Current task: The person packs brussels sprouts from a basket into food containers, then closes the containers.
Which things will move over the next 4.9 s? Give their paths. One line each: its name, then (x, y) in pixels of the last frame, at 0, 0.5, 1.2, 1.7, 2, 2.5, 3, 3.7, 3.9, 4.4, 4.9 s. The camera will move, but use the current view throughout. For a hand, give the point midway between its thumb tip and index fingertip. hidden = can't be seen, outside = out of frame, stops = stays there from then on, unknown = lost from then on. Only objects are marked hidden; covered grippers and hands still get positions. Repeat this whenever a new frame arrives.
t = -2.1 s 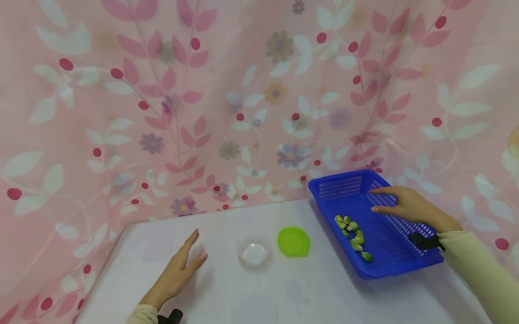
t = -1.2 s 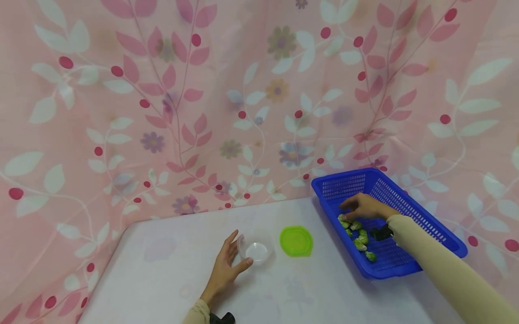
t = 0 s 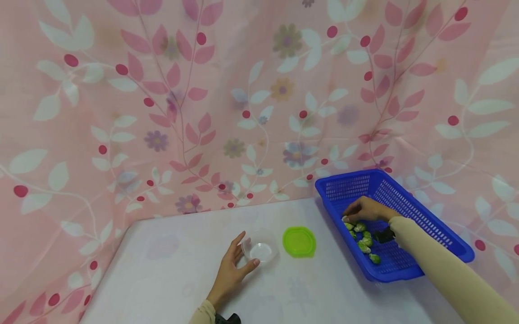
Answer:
small pale green brussels sprout: (345, 219) (346, 219) (347, 206) (343, 201) (337, 197) (331, 191) (326, 193) (312, 199) (309, 197) (293, 203) (276, 209)
right hand: (344, 220) (346, 221) (346, 207) (343, 202) (336, 198) (331, 191) (326, 194) (310, 200) (306, 199) (289, 204) (273, 211)

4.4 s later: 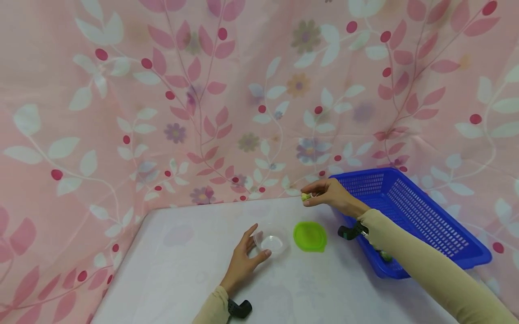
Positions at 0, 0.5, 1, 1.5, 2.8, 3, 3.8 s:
small pale green brussels sprout: (306, 197) (289, 203) (278, 209) (270, 222) (267, 236) stops
right hand: (302, 199) (286, 205) (274, 211) (266, 224) (264, 240) stops

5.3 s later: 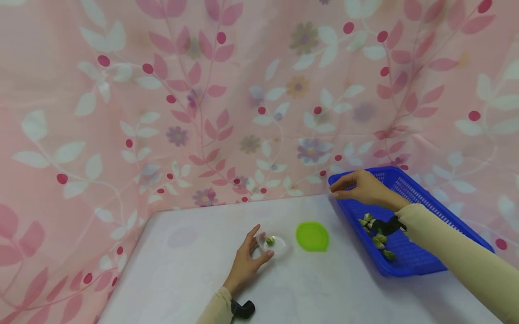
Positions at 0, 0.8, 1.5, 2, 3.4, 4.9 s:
small whitish brussels sprout: (368, 217) (368, 217) (367, 216) (366, 216) (365, 210) (344, 192)
right hand: (331, 194) (360, 207) (363, 217) (365, 219) (363, 212) (342, 190)

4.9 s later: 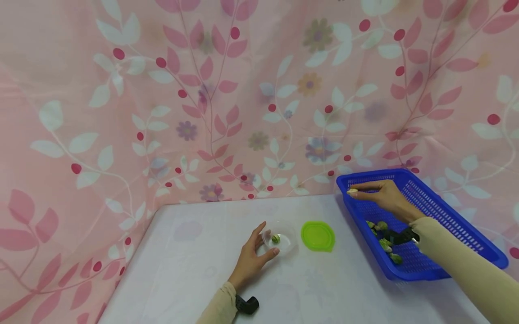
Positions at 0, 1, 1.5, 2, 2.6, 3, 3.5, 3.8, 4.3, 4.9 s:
small whitish brussels sprout: (353, 193) (314, 202) (299, 205) (288, 214) (283, 227) (283, 230) (282, 236) stops
right hand: (351, 191) (312, 202) (296, 206) (285, 215) (279, 228) (279, 234) (278, 240) (278, 238) stops

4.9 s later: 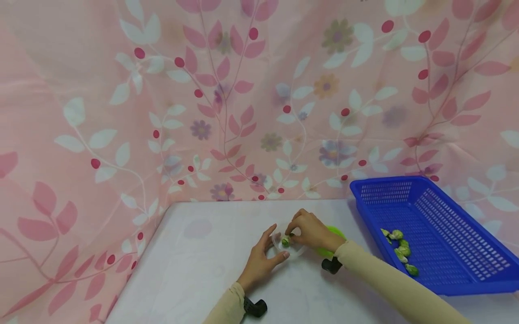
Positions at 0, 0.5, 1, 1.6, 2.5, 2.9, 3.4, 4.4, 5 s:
round light green brussels sprout: (385, 232) (385, 232) (385, 232) (385, 232) (386, 231) (385, 230) (384, 225) (383, 220) (376, 212)
right hand: (287, 239) (302, 222) (341, 196) (374, 207) (381, 233) (382, 234) (382, 228) (381, 222) (374, 212)

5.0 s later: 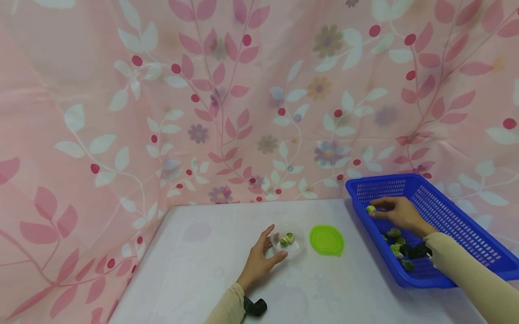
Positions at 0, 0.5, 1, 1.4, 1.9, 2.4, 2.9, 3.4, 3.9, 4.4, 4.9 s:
round light green brussels sprout: (371, 210) (372, 204) (373, 199) (361, 200) (344, 204) (325, 211) (305, 219) (290, 234) (282, 241) (280, 245) (279, 245)
right hand: (369, 210) (372, 205) (371, 199) (361, 200) (342, 203) (324, 212) (304, 220) (289, 236) (280, 244) stops

